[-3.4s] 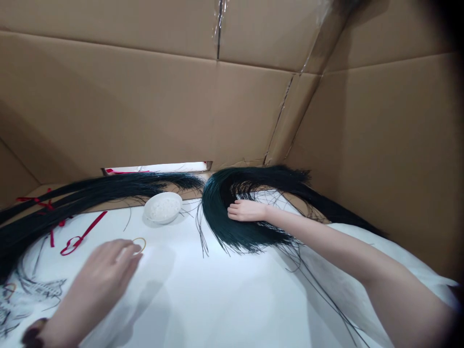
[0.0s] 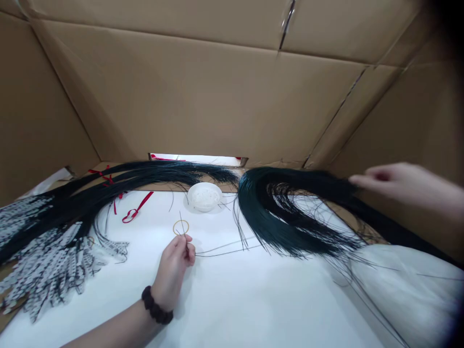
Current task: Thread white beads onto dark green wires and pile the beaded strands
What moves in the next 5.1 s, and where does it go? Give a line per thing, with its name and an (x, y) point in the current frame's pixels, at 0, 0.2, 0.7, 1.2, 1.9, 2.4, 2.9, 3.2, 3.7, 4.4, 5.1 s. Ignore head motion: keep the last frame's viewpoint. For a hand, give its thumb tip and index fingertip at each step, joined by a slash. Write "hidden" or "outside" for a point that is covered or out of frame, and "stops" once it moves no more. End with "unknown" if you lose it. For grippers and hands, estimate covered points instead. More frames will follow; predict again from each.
pair of thin dark green wires: (207, 252) (215, 263) (207, 261) (215, 266) (223, 267) (213, 239) (212, 249) (205, 249) (201, 250) (204, 252) (208, 259)
left hand: (188, 236)/(190, 242) (197, 242)/(201, 251) (200, 244)/(205, 256) (201, 247)/(198, 248) (200, 248)/(202, 245) (193, 245)/(192, 246) (195, 247)/(194, 245) (196, 247)/(196, 245) (199, 249)/(201, 251) (199, 253)/(195, 266) (204, 247)/(203, 256)
right hand: (341, 194)/(365, 201) (287, 211)/(295, 217) (193, 239)/(193, 252) (201, 248)/(207, 260) (209, 255)/(210, 264) (247, 227)/(246, 234) (304, 218)/(301, 221) (209, 243)/(205, 245) (205, 249)/(202, 255) (208, 248)/(204, 253) (214, 256)/(211, 264)

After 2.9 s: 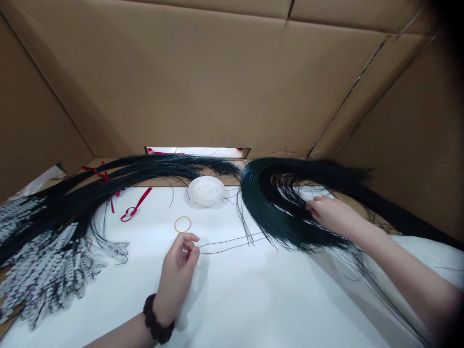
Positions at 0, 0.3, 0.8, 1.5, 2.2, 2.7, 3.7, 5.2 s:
pair of thin dark green wires: (216, 247) (209, 248) (205, 249) (208, 250) (213, 258) (213, 255) (211, 264) (206, 284)
left hand: (198, 246)/(198, 244) (200, 246)/(200, 244) (202, 247)/(204, 249) (202, 251)/(200, 265) (207, 246)/(207, 254) (216, 195)/(213, 195) (212, 194)/(211, 195) (214, 194)/(210, 192)
right hand: (312, 210)/(308, 214) (213, 242)/(209, 243) (209, 247)/(206, 253) (212, 246)/(208, 251) (219, 254)/(216, 262) (219, 254)/(214, 261) (216, 263)/(212, 269) (209, 284)/(209, 284)

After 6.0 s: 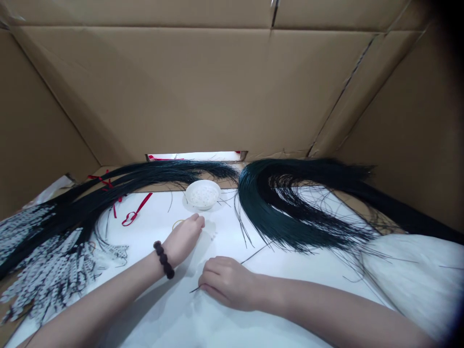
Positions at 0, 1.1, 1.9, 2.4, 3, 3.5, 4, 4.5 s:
left hand: (199, 227)/(204, 231) (208, 195)/(205, 196) (200, 191)/(201, 194) (184, 241)/(188, 249) (190, 245)/(197, 248) (189, 237)/(195, 241) (192, 236)/(199, 236) (196, 235)/(198, 241)

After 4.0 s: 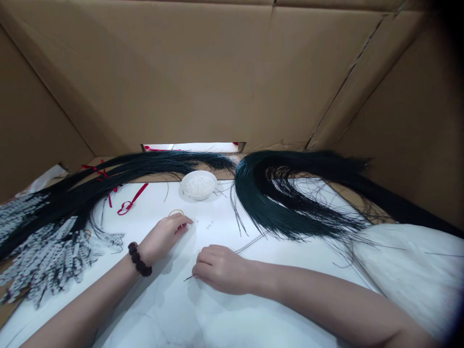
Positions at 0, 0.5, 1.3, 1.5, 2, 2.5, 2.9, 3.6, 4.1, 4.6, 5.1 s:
pair of thin dark green wires: (193, 276) (193, 272) (214, 231) (220, 224) (215, 229) (210, 245) (209, 248) (210, 252) stops
small white bead: hidden hidden hidden hidden (206, 232) (204, 241) (206, 247) (208, 251) stops
left hand: (187, 225)/(194, 225) (191, 224)/(193, 230) (195, 228)/(197, 228) (207, 231)/(206, 230) (205, 235)/(206, 237) (201, 241)/(205, 242) (205, 245)/(206, 254) (206, 250)/(207, 259) (206, 252)/(207, 262) (206, 252)/(207, 264) (206, 252)/(210, 260)
right hand: (197, 272)/(198, 274) (197, 270)/(199, 271) (221, 231)/(217, 237) (224, 225)/(222, 233) (220, 231)/(215, 238) (216, 248)/(211, 255) (214, 249)/(211, 259) (214, 253)/(212, 259) stops

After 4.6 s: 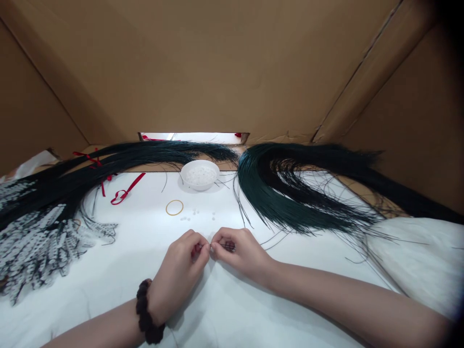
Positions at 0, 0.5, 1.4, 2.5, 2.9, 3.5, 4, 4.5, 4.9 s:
left hand: (208, 244)/(208, 256) (207, 243)/(212, 253) (210, 238)/(215, 239) stops

